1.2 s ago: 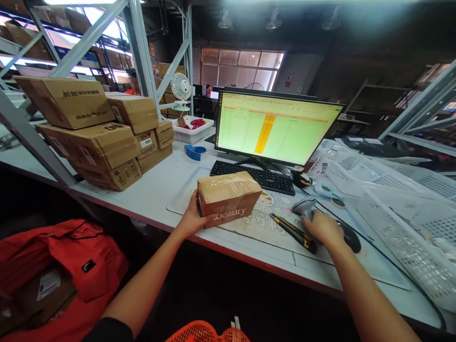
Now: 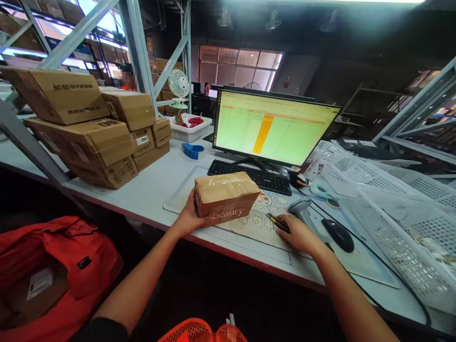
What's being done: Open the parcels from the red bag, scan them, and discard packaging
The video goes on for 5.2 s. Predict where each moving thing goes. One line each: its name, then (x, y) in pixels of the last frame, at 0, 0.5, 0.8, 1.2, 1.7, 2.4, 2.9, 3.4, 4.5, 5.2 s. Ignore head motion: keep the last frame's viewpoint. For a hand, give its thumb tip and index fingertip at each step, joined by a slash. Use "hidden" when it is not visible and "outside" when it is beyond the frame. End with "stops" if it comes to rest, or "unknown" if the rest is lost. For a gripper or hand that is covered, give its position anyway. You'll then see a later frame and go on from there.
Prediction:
brown cardboard box with clear tape: (226, 197) (215, 192) (217, 193) (218, 193) (207, 180) (228, 202) (230, 206) (230, 214) (233, 209) (236, 206)
yellow and black utility knife: (281, 224) (270, 233) (259, 218) (247, 201) (274, 213) (271, 194) (287, 204) (215, 182) (283, 229) (283, 229)
left hand: (214, 217)/(197, 184) (204, 207)/(216, 178) (205, 207)/(219, 179) (206, 205)/(220, 178) (204, 198)/(190, 168) (211, 217)/(200, 183) (210, 218)/(203, 185) (207, 219)/(208, 191) (238, 218)/(232, 200) (240, 221)/(235, 206)
right hand: (278, 224)/(276, 217) (266, 210)/(256, 197) (250, 206)/(249, 186) (246, 206)/(244, 182) (264, 216)/(266, 192) (265, 197)/(257, 186) (277, 207)/(270, 191) (213, 183)/(205, 185) (260, 195)/(256, 187) (237, 176)/(239, 183)

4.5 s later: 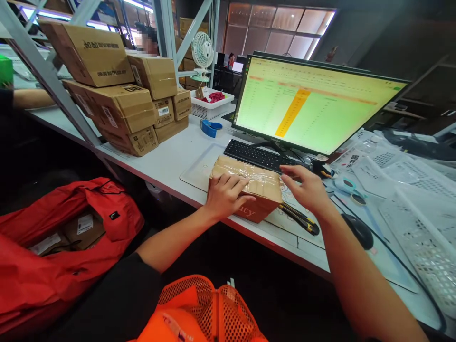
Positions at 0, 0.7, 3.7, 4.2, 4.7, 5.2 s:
grey barcode scanner: (338, 209) (338, 209) (338, 209) (329, 205) (361, 191) (322, 177)
pink and pale blue beauty product box: hidden (247, 176) hidden (233, 168) (255, 209) (263, 220)
right hand: (279, 178)/(274, 171) (256, 157)/(257, 164) outside (317, 212)/(326, 208) (348, 202)/(357, 217) (325, 193)/(337, 202)

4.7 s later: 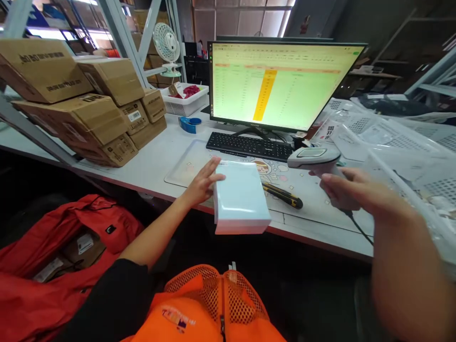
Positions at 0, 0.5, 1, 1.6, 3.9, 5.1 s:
grey barcode scanner: (319, 161) (287, 156) (300, 176) (301, 178) (301, 178) hidden
pink and pale blue beauty product box: (240, 197) (249, 205) (223, 163) (225, 160) hidden hidden
left hand: (218, 188)/(223, 178) (223, 192)/(237, 185) (216, 182)/(211, 167) (215, 181)/(209, 165) (193, 184)/(195, 178) unknown
right hand: (316, 174)/(328, 186) (290, 170)/(306, 176) (297, 180)/(306, 183) (263, 157)/(265, 155) outside unknown

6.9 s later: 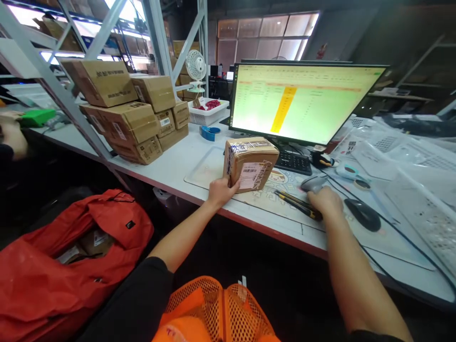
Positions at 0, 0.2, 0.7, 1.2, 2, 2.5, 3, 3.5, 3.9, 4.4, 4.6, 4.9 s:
grey barcode scanner: (315, 186) (315, 184) (301, 183) (315, 170) (322, 191) stops
yellow and black utility knife: (299, 205) (299, 205) (299, 205) (299, 205) (299, 205) (293, 190) (277, 174) (268, 165) (269, 172) (292, 191) (292, 191) (288, 188)
cardboard parcel with blue-printed tape: (250, 164) (250, 164) (250, 166) (240, 163) (237, 167) (235, 171) (235, 172) (235, 172) (235, 171) (234, 179) (237, 177) (239, 176)
left hand: (239, 182)/(230, 185) (237, 183)/(230, 187) (235, 185)/(227, 191) (224, 180)/(216, 181) unknown
right hand: (309, 191)/(321, 193) (305, 197)/(314, 200) (295, 195)/(300, 192) (308, 174)/(309, 171) (280, 165)/(282, 165) (289, 186)/(283, 187) (264, 159)/(262, 161) (266, 165)/(265, 151) (267, 173)/(264, 160) (279, 180)/(278, 167) (277, 179)/(280, 166) (275, 174)/(276, 163)

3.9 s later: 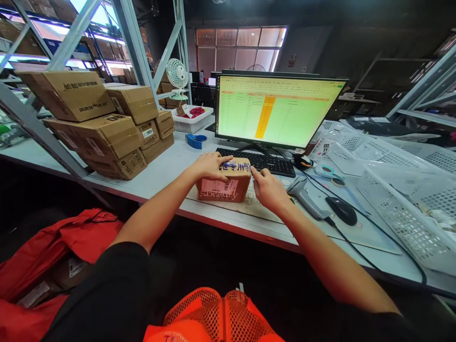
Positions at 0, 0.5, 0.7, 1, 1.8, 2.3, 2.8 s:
yellow and black utility knife: (257, 179) (279, 195) (279, 196) (276, 192) (279, 188) (294, 158) (234, 148)
cardboard parcel with blue-printed tape: (224, 180) (224, 187) (227, 185) (228, 184) (233, 181) (235, 178) (233, 182)
left hand: (228, 182)/(232, 156) (233, 162)/(231, 153) (225, 161)/(220, 155) unknown
right hand: (255, 180)/(251, 166) (267, 186)/(265, 172) (265, 185)/(266, 171) (263, 180)/(263, 168) (264, 179)/(261, 167) (276, 159)/(268, 151) (219, 162)/(214, 162)

